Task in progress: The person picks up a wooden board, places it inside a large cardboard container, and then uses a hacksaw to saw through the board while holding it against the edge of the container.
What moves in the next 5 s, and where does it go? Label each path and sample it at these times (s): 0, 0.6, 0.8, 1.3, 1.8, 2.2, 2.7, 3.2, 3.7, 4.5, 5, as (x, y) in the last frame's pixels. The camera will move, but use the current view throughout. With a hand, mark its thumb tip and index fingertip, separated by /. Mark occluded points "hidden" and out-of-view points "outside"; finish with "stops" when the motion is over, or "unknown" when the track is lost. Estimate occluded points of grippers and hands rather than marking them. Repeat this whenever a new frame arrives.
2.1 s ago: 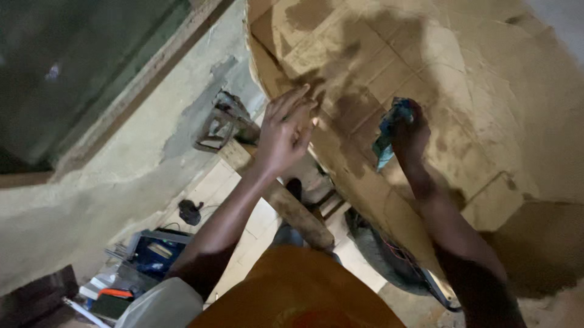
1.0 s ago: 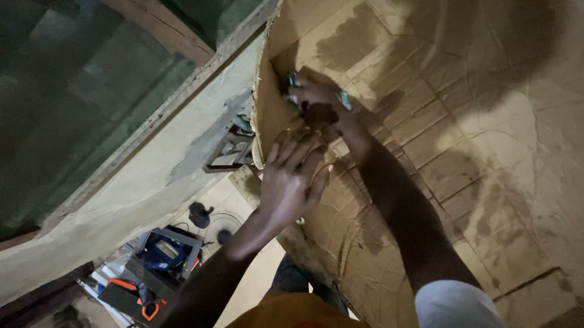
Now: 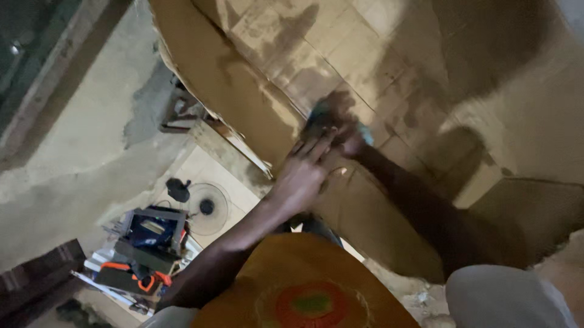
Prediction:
crumpled blue patterned rag: (328, 120) (352, 162) (398, 150) (372, 189) (368, 202) (287, 269) (266, 260) (281, 206) (271, 208) (276, 213) (276, 213)
left hand: (335, 176)/(338, 149) (367, 222)/(358, 209) (373, 225)/(370, 205) (380, 234)/(376, 212) (346, 230)/(339, 217) (282, 266)/(284, 253) (263, 274)/(255, 257) (278, 247)/(270, 236) (277, 236)/(270, 227) (259, 283)/(249, 275) outside
right hand: (350, 117)/(350, 107) (358, 157)/(356, 146) (374, 153)/(374, 142) (358, 187)/(352, 178) (366, 210)/(372, 186) (293, 290)/(293, 284) (270, 262)/(266, 245) (287, 207)/(283, 190) (282, 215)/(272, 194) (261, 274)/(252, 257) outside

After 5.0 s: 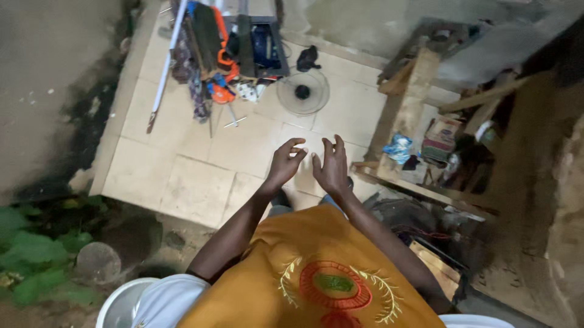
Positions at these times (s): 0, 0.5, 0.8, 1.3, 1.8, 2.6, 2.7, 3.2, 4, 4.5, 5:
bundle of dark green boards: (245, 46) (245, 46) (245, 46) (245, 46) (245, 46) (245, 46) (245, 46) (246, 46) (220, 12) outside (158, 19)
left hand: (305, 151)/(304, 142) (247, 143)/(244, 136) (221, 118)/(217, 113) (210, 87)/(205, 79) (190, 72)/(189, 67) (224, 76)/(223, 72) (228, 82)/(228, 78) (224, 85)/(224, 78) (204, 63)/(205, 59) (176, 23)/(179, 32) (164, 43)/(170, 36)
right hand: (315, 156)/(326, 139) (259, 143)/(260, 131) (232, 111)/(232, 101) (216, 74)/(215, 65) (203, 68)/(204, 59) (254, 92)/(266, 85) (249, 87)/(261, 78) (240, 72)/(254, 71) (218, 65)/(235, 59) (176, 70)/(201, 55) (168, 99)/(194, 71)

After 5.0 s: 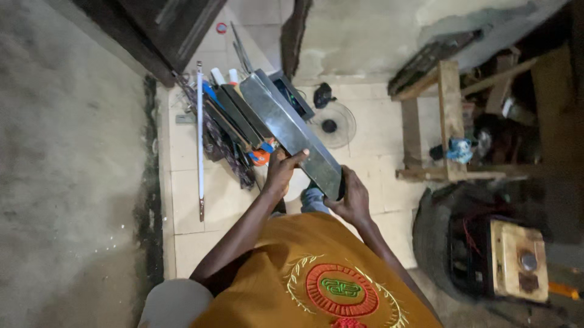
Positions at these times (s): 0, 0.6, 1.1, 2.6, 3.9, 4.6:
bundle of dark green boards: (292, 133) (364, 139) (488, 162) outside outside outside
left hand: (307, 153)/(304, 143) (351, 175)/(350, 164) (440, 197)/(443, 179) (569, 121)/(548, 102) outside outside
right hand: (325, 198)/(340, 166) (355, 212)/(392, 173) (427, 227)/(467, 200) (565, 130)/outside outside (574, 56)/(577, 56)

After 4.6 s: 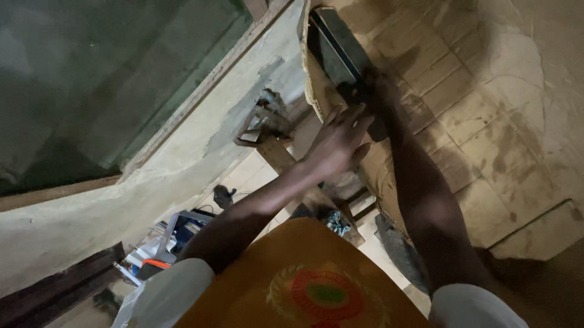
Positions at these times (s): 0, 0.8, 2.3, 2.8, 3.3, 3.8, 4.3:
bundle of dark green boards: (345, 68) (356, 81) (331, 238) hidden hidden hidden hidden
left hand: (365, 149)/(369, 116) (376, 176)/(383, 158) (258, 292)/(254, 284) (224, 327)/(220, 319) outside outside outside
right hand: (356, 87)/(363, 77) (371, 167)/(376, 147) (276, 301)/(270, 289) outside/(231, 327) outside outside outside

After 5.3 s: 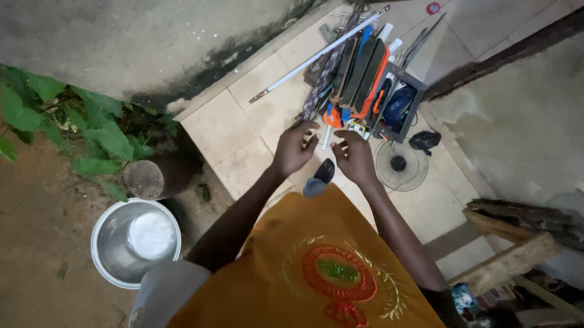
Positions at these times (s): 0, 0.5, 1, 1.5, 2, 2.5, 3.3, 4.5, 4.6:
second bundle of dark green boards: (363, 73) (363, 73) (363, 73) (363, 73) (360, 79) (359, 72) (351, 41) (357, 32) (358, 52)
left hand: (318, 136)/(317, 126) (342, 96)/(347, 84) (334, 56)/(340, 46) (334, 77)/(338, 70) (326, 90)/(328, 87) (319, 89)/(322, 84) (326, 54)/(325, 51) (350, 59)/(351, 43) (349, 78)/(349, 63)
right hand: (332, 147)/(335, 136) (355, 106)/(358, 99) (341, 85)/(347, 80) (335, 111)/(343, 106) (339, 114)/(361, 110) (339, 108)/(359, 106) (320, 95)/(334, 89) (310, 117)/(363, 109) (311, 135)/(365, 125)

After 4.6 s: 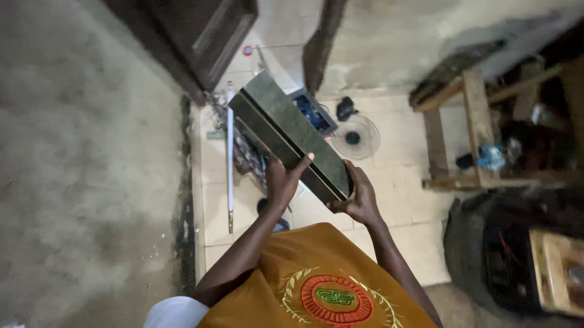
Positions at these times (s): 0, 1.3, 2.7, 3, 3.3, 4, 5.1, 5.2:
second bundle of dark green boards: (292, 138) (495, 168) outside outside outside outside outside outside
left hand: (311, 157)/(293, 148) (497, 201)/(475, 181) outside/(569, 130) outside outside outside outside outside
right hand: (330, 207)/(344, 161) (466, 233)/(517, 228) outside outside outside outside outside outside

